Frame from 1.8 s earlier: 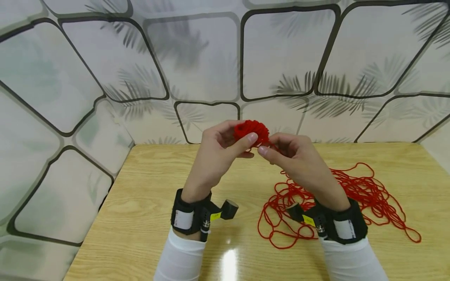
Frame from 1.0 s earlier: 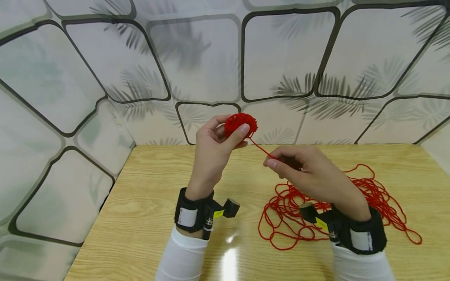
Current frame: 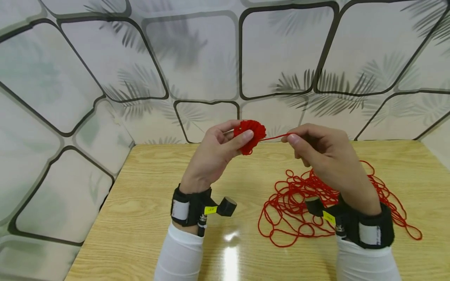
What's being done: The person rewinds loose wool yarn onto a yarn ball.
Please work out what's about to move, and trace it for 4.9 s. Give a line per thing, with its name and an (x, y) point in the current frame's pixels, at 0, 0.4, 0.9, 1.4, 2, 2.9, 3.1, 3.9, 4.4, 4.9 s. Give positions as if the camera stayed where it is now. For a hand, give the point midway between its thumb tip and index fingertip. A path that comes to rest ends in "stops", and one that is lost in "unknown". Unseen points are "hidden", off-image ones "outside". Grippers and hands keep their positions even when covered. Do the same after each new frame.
red yarn ball: (250, 135) (262, 156) (257, 149) (270, 161) (265, 155) (250, 132) (247, 130) (267, 135) (266, 138) (260, 137)
left hand: (251, 130) (266, 150) (260, 141) (274, 157) (274, 145) (246, 123) (243, 123) (262, 131) (264, 133) (257, 130)
right hand: (288, 144) (289, 139) (300, 135) (282, 142) (269, 148) (268, 147) (272, 146) (274, 137) (270, 139) (269, 142)

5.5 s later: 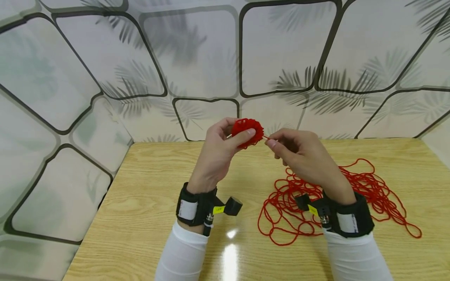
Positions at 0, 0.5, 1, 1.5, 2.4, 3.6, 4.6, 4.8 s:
red yarn ball: (247, 133) (252, 140) (254, 141) (256, 136) (265, 146) (253, 140) (256, 139) (256, 137)
left hand: (251, 127) (257, 132) (258, 136) (256, 131) (262, 136) (260, 136) (256, 132) (257, 132)
right hand: (268, 145) (271, 142) (269, 143) (269, 143) (277, 135) (268, 147) (272, 142) (272, 142)

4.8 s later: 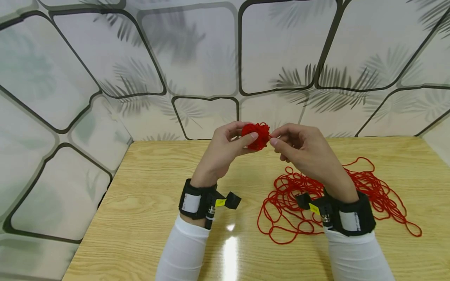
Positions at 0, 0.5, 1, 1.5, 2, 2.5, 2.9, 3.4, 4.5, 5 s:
red yarn ball: (255, 136) (257, 139) (262, 143) (257, 140) (255, 137) (256, 140) (255, 140) (251, 135) (254, 130) (258, 139)

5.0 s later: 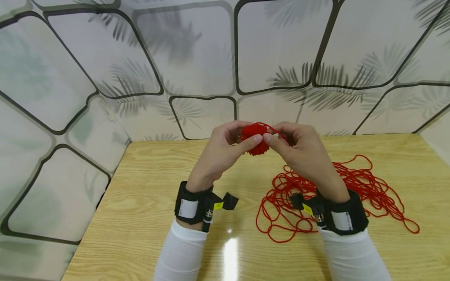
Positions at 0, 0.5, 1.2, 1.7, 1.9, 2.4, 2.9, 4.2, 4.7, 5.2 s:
red yarn ball: (255, 138) (232, 121) (236, 125) (252, 161) (260, 172) (248, 135) (243, 122) (236, 118) (255, 177) (242, 137)
loose red yarn: (314, 190) (318, 196) (318, 195) (316, 190) (318, 189) (317, 194) (336, 185) (339, 185) (311, 190) (312, 193)
left hand: (257, 131) (231, 117) (235, 120) (259, 150) (265, 157) (247, 130) (241, 117) (230, 115) (256, 162) (242, 130)
right hand: (266, 137) (268, 157) (268, 170) (268, 162) (268, 153) (263, 155) (252, 159) (252, 160) (259, 149) (256, 163)

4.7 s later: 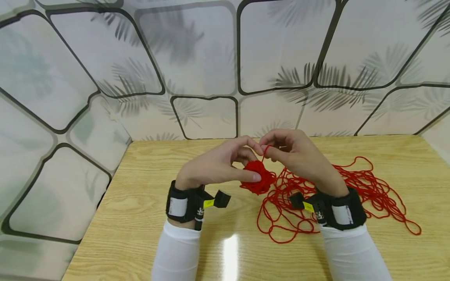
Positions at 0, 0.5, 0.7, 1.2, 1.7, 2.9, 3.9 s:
red yarn ball: (257, 177) (243, 137) (244, 130) (257, 150) (260, 173) (253, 160) (248, 132)
left hand: (258, 163) (244, 131) (240, 125) (252, 144) (259, 163) (255, 150) (245, 127)
right hand: (261, 149) (258, 163) (256, 167) (260, 160) (262, 159) (262, 164) (258, 169)

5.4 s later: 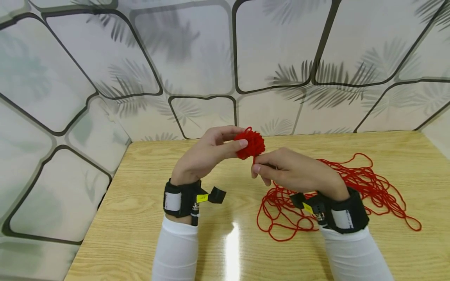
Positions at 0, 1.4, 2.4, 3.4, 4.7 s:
red yarn ball: (250, 144) (259, 164) (248, 140) (257, 153) (251, 130)
loose red yarn: (314, 195) (315, 189) (312, 192) (314, 187) (306, 189)
left hand: (249, 141) (260, 154) (248, 134) (256, 143) (244, 121)
right hand: (255, 174) (267, 152) (256, 156) (267, 147) (252, 155)

